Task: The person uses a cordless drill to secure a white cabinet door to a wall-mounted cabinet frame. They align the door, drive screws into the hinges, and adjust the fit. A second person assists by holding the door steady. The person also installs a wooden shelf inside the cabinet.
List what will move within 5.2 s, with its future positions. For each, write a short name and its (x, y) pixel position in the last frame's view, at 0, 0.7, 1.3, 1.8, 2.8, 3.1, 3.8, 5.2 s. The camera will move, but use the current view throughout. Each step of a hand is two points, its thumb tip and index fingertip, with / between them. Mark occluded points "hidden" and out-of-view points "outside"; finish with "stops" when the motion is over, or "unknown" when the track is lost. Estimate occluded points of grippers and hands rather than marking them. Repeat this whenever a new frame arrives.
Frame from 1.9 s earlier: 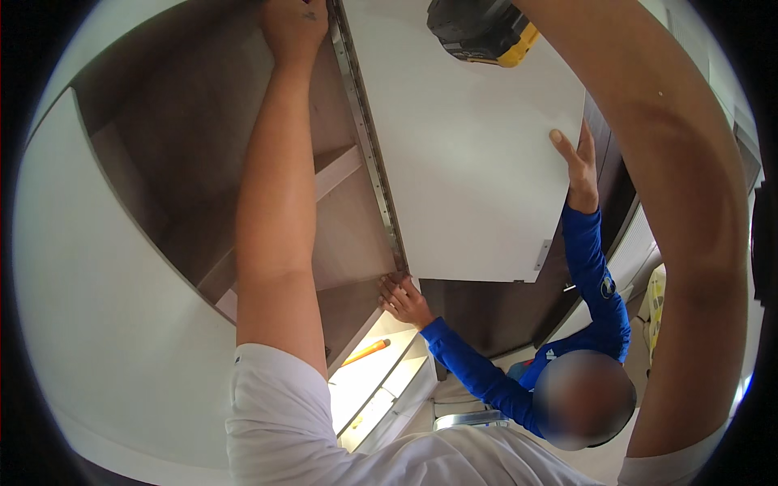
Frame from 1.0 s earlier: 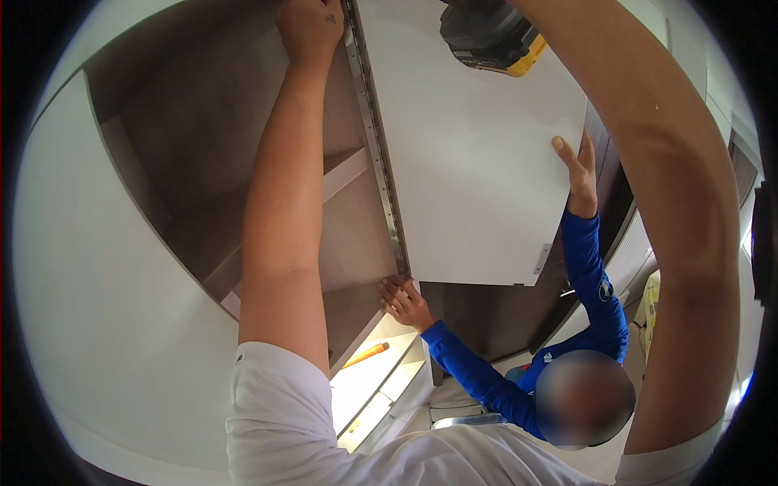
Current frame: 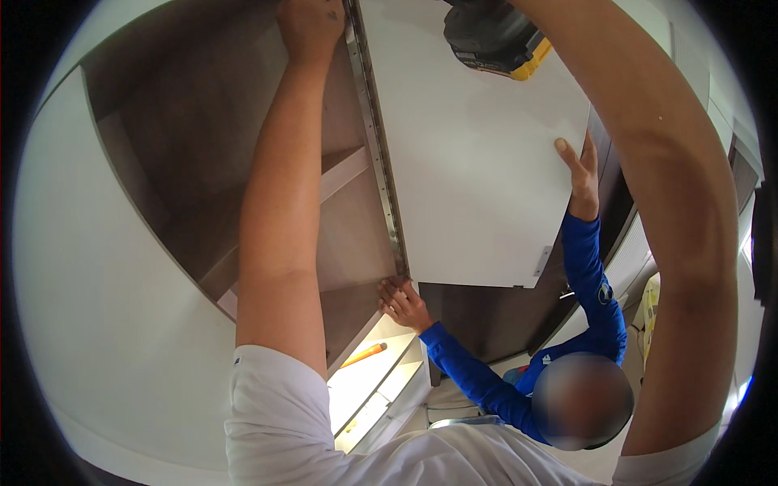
black and yellow cordless drill: (496, 38) (496, 38) (502, 28) (501, 22) (482, 37) (492, 36) (481, 30) (456, 305)
left hand: outside outside outside outside outside outside outside (320, 242)/(287, 179)
right hand: outside outside outside outside outside outside outside (423, 286)/(425, 240)

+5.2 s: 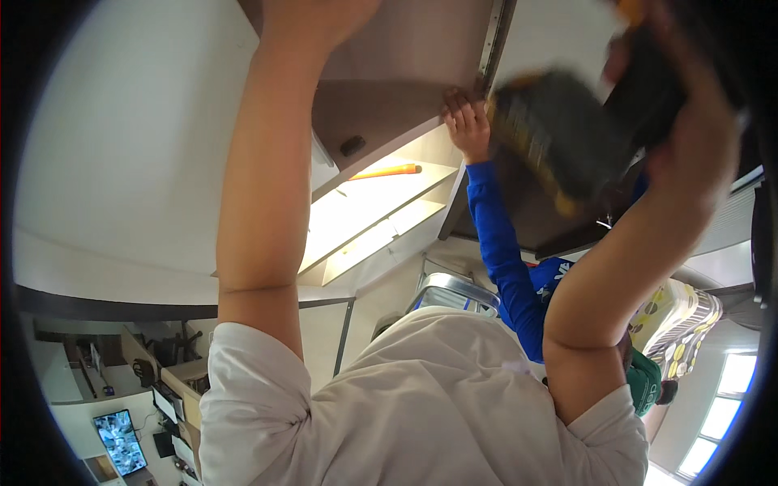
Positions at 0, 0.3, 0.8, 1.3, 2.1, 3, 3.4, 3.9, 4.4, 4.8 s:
black and yellow cordless drill: (596, 115) (436, 218) (353, 245) (324, 231) (304, 228) (304, 221) stops
triangular wooden shelf: outside outside outside outside outside outside outside (243, 168) stops
white cabinet door: (134, 146) (134, 146) (134, 146) (134, 146) (73, 204) (55, 205) (59, 208) (75, 330) (80, 406) (100, 389)
right hand: (629, 32)/(604, 9) (430, 239)/(406, 199) (374, 246)/(372, 222) (393, 201)/(398, 174) (199, 243)/(217, 203) (216, 254)/(237, 222) (217, 263)/(249, 235) (279, 231)/(267, 182) (314, 189)/(272, 150) (314, 185)/(277, 151)

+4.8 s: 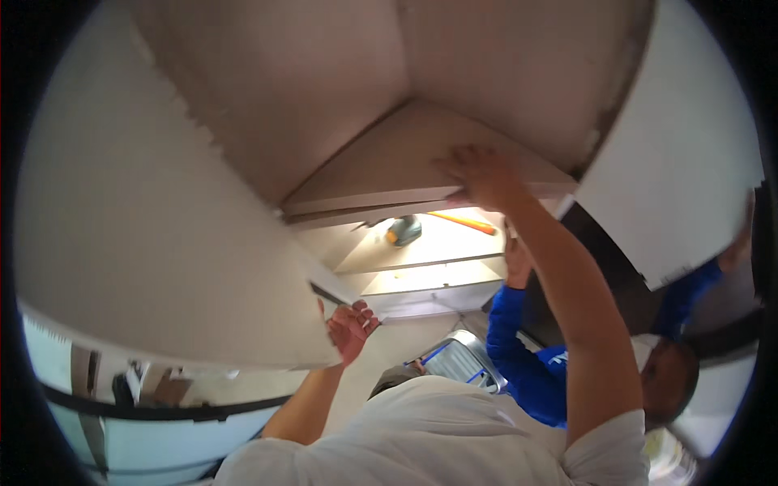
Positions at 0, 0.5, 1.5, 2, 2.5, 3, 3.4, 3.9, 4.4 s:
triangular wooden shelf: (407, 158) (421, 164) (416, 160) (431, 151) (430, 165) (439, 166) (434, 177) (433, 182) (445, 180)
left hand: (335, 309)/(353, 314) (349, 239)/(353, 218) (324, 207)/(323, 202) (343, 188)/(351, 169) (373, 187)/(377, 175) (364, 193)/(369, 176) (372, 210)/(379, 193) (373, 216)/(379, 198) (378, 218)/(381, 199)
right hand: (450, 203)/(436, 160) (491, 207)/(477, 156) (521, 208)/(517, 148) (536, 226)/(546, 158) (533, 243)/(546, 177) (438, 35)/(438, 24) (416, 16)/(421, 11) (416, 12)/(417, 10) (409, 7)/(408, 7)

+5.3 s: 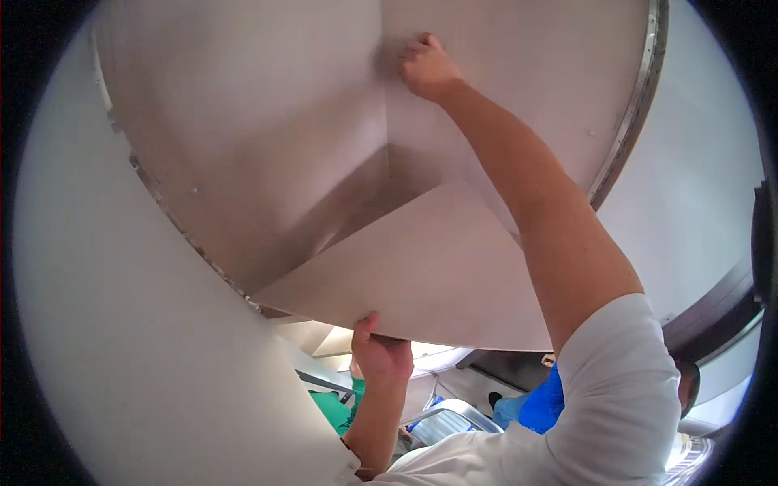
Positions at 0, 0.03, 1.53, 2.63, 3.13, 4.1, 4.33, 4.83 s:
triangular wooden shelf: (425, 273) (426, 271) (436, 200) (406, 87) (421, 125) (406, 116) (391, 94) (397, 99)
left hand: (375, 317)/(373, 291) (374, 317)/(372, 291) (400, 254)/(387, 220) (333, 64)/(339, 66) (340, 103)/(337, 105) (349, 108)/(348, 97) (314, 100)/(316, 89) (331, 100)/(331, 95)
right hand: (417, 74)/(418, 74) (416, 74)/(418, 73) (533, 272)/(518, 221) (487, 118)/(459, 72) (481, 126)/(449, 88) (494, 151)/(464, 108) (476, 135)/(445, 91) (476, 131)/(450, 86)

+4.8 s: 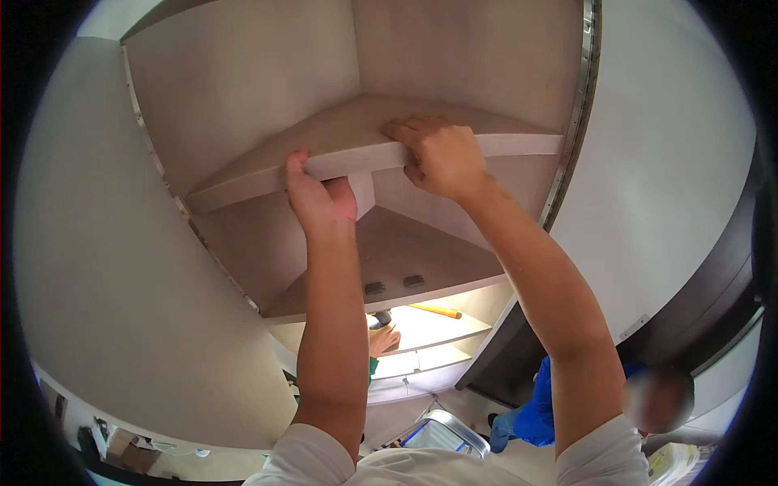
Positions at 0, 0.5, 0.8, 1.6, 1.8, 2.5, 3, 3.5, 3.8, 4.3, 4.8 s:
triangular wooden shelf: (365, 136) (321, 139) (295, 153) (323, 167) stops
white cabinet door: (663, 170) (663, 170) (663, 170) (663, 170) (663, 170) (623, 231) (618, 247) (491, 195) (487, 191) (486, 138) (477, 139)
white cabinet door: (122, 298) (122, 298) (122, 298) (122, 298) (122, 298) (169, 322) (182, 300) (189, 317) (187, 318) (161, 246) (208, 225)
left hand: (298, 147)/(302, 140) (286, 141)/(292, 136) (347, 150)/(314, 147) (283, 190)/(286, 194) (417, 285)/(403, 268) (287, 416)/(304, 401) (315, 399)/(327, 387) (317, 397)/(330, 385) (318, 401)/(330, 387) (313, 392)/(326, 385) (308, 381)/(333, 380)
right hand: (415, 161)/(388, 127) (449, 153)/(430, 125) (449, 150)/(440, 132) (580, 270)/(619, 262) (686, 258)/(714, 269) (660, 300)/(656, 292) (619, 358)/(617, 343) (415, 283)/(417, 275) (405, 269)/(409, 261) (409, 285)/(413, 282) (404, 276)/(412, 276)

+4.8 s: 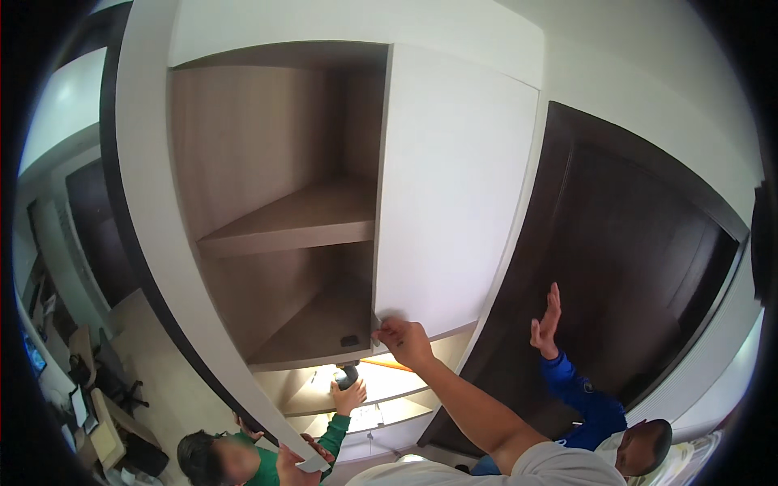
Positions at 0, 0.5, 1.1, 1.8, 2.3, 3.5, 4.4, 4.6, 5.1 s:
white cabinet door: (450, 194) (434, 188) (462, 182) (456, 228) (435, 272) (376, 242) (370, 207) (407, 177) (434, 182)
white cabinet door: (176, 267) (124, 226) (176, 264) (146, 349) (192, 367) stops
left hand: (279, 441)/(306, 440) (266, 450)/(290, 448) (270, 451)/(301, 450) (278, 455)/(296, 452) (374, 407)/(365, 397) (371, 330)/(343, 311) (351, 350)/(333, 327) (376, 351)/(360, 322) (374, 328)/(365, 301)
right hand: (376, 333)/(384, 334) (367, 329)/(375, 330) (380, 331)/(391, 332) (381, 335)/(382, 333) (373, 332)/(376, 329) (425, 462)/(434, 456) (457, 400)/(470, 388) (537, 248)/(560, 229) (522, 208)/(551, 187)

